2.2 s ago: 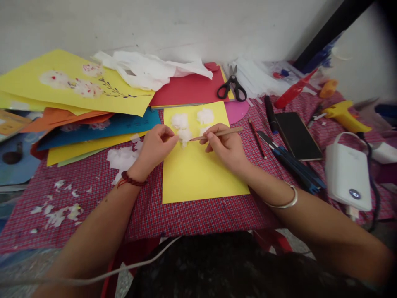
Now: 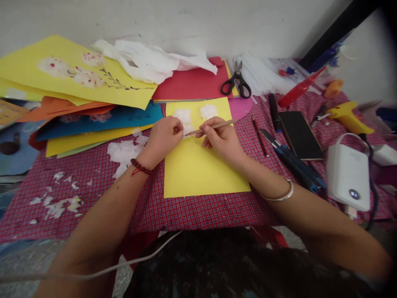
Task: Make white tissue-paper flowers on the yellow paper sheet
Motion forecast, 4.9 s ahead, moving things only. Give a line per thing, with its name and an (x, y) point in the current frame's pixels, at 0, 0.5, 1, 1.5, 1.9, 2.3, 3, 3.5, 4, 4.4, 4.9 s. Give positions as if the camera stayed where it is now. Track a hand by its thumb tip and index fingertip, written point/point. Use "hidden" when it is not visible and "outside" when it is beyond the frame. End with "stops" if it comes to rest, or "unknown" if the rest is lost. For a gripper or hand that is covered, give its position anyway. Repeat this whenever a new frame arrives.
metal tweezers: (211, 127) (202, 148) (202, 146) (223, 126) (217, 128) (216, 129) (220, 128) (212, 127) (215, 126) (208, 131) (199, 149)
small white tissue piece: hidden hidden hidden hidden hidden hidden (175, 129) (174, 142) (185, 136) (186, 132) (188, 132)
left hand: (178, 132)/(180, 134) (171, 125)/(173, 128) (182, 134)/(182, 137) (181, 131)/(181, 135) (141, 133)/(143, 133) (137, 136)/(142, 138) (173, 130)/(172, 131) (175, 140)/(173, 140) (183, 134)/(183, 136) (182, 132)/(183, 134) (185, 134)/(184, 134)
right hand: (202, 124)/(202, 130) (195, 147)/(192, 148) (195, 146)/(191, 147) (213, 122)/(211, 128) (209, 124)/(209, 131) (208, 125)/(208, 131) (211, 122)/(211, 129) (202, 123)/(203, 129) (208, 118)/(208, 126) (200, 130)/(198, 134) (196, 147)/(191, 149)

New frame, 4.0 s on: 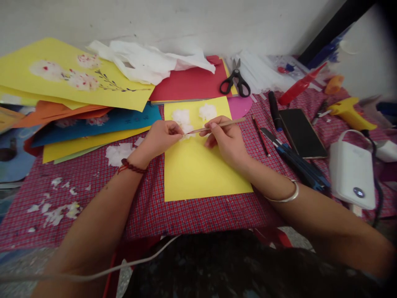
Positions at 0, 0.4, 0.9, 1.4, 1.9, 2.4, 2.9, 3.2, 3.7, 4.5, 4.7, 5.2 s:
metal tweezers: (215, 127) (208, 132) (199, 151) (226, 127) (215, 132) (225, 125) (225, 123) (226, 125) (216, 115) (208, 116) (211, 111) (208, 113)
small white tissue piece: hidden hidden hidden hidden hidden (188, 135) (189, 140) (192, 138) (170, 142) (175, 138) (177, 137) (180, 135)
left hand: (183, 136)/(182, 137) (181, 133)/(183, 135) (185, 136)/(183, 135) (177, 134)/(179, 133) (141, 146)/(142, 145) (182, 134)/(182, 135) (185, 141)/(185, 142) (190, 140)/(188, 140) (168, 139)/(165, 141) (168, 154)/(176, 156) (168, 154)/(176, 157) (174, 138)/(177, 142)
right hand: (208, 118)/(207, 127) (199, 131)/(198, 135) (195, 149)/(191, 151) (217, 122)/(213, 130) (209, 127)/(209, 134) (217, 118)/(216, 126) (219, 114)/(217, 124) (217, 116)/(216, 127) (209, 109)/(207, 118) (201, 110)/(201, 121) (203, 105)/(203, 116) (200, 109)/(201, 120)

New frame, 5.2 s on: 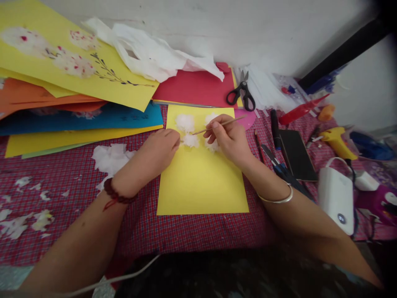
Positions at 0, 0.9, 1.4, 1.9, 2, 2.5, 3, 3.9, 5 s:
metal tweezers: (217, 126) (214, 133) (214, 129) (214, 131) (214, 131) (218, 128) (212, 130) (236, 124) (218, 141)
small white tissue piece: (182, 142) (181, 139) (184, 137) (183, 138) (183, 137) (178, 132) (180, 134) (179, 135) (177, 152)
left hand: (175, 145)/(178, 149) (176, 141)/(175, 144) (179, 141)/(181, 141) (178, 141)/(180, 140) (178, 140)/(181, 140) (174, 133)/(172, 134) (175, 135)/(174, 135) (175, 136)/(174, 136) (176, 153)/(173, 151)
right hand: (211, 120)/(208, 131) (202, 130)/(202, 139) (204, 124)/(202, 133) (204, 129)/(202, 136) (204, 128)/(202, 134) (209, 125)/(203, 131) (201, 129)/(197, 136) (234, 111)/(219, 126) (216, 134)/(211, 138)

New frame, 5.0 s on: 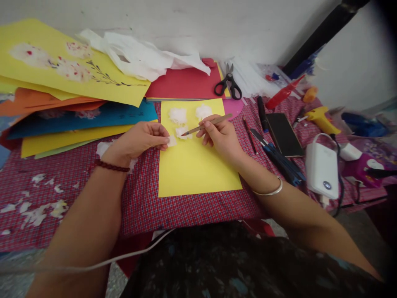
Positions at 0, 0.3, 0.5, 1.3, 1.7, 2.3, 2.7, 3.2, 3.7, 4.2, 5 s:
metal tweezers: (207, 125) (208, 124) (216, 123) (195, 150) (222, 123) (227, 123) (222, 127) (207, 135) (207, 132) (225, 122) (216, 131)
small white tissue piece: (172, 142) (180, 139) (183, 136) (182, 134) (182, 133) hidden hidden hidden hidden hidden hidden
left hand: (171, 142)/(168, 140) (178, 139)/(177, 140) (177, 138)/(176, 138) (179, 137)/(176, 136) (168, 126)/(168, 125) (145, 130)/(147, 130) (179, 139)/(179, 140) (167, 139)/(168, 142) (185, 138)/(185, 136) (183, 139)/(184, 141) (114, 128)/(113, 128)
right hand: (203, 118)/(201, 125) (204, 117)/(202, 124) (212, 116)/(206, 124) (194, 149)/(188, 152) (225, 113)/(213, 122) (229, 115)/(218, 123) (221, 120)/(214, 127) (203, 137)/(195, 139) (204, 131)/(198, 135) (224, 113)/(217, 122) (211, 123)/(208, 132)

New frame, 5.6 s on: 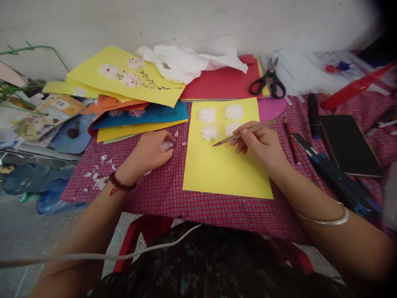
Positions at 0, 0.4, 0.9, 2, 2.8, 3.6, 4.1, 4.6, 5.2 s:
metal tweezers: (244, 133) (247, 132) (240, 133) (250, 125) (239, 135) (238, 135) (240, 133) (241, 133) (247, 132)
small white tissue piece: (166, 146) (171, 144) (203, 137) (212, 144) (211, 137) (198, 135) (207, 141) (204, 148) (209, 139)
left hand: (172, 148)/(173, 143) (169, 143)/(168, 145) (205, 132)/(202, 130) (211, 141)/(208, 142) (207, 141)/(213, 134) (205, 138)/(199, 137) (205, 142)/(204, 142) (207, 146)/(205, 146) (207, 141)/(208, 136)
right hand: (239, 126)/(235, 135) (241, 123)/(238, 133) (235, 125)/(232, 133) (247, 115)/(240, 125) (233, 135)/(226, 139) (235, 132)/(227, 135) (237, 129)/(229, 134) (238, 127)/(230, 133) (244, 126)/(235, 131)

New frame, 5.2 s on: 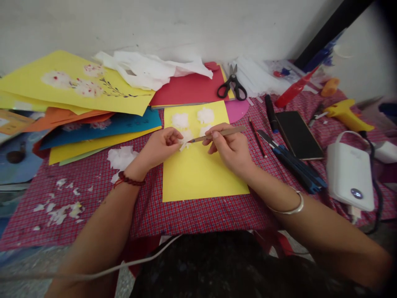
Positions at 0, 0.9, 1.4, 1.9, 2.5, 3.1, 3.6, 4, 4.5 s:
metal tweezers: (216, 135) (220, 131) (218, 131) (216, 134) (199, 147) (219, 132) (209, 141) stops
left hand: (182, 147)/(183, 142) (182, 146)/(182, 147) (181, 146)/(184, 147) (180, 146)/(181, 147) (178, 138)/(175, 139) (169, 130)/(170, 134) (62, 139)/(62, 155) (122, 163)/(124, 160) (123, 154)/(124, 158)
right hand: (212, 130)/(206, 135) (214, 126)/(210, 132) (214, 125)/(210, 132) (214, 128)/(208, 133) (198, 150)/(193, 152) (216, 127)/(209, 132) (204, 134)/(202, 141) stops

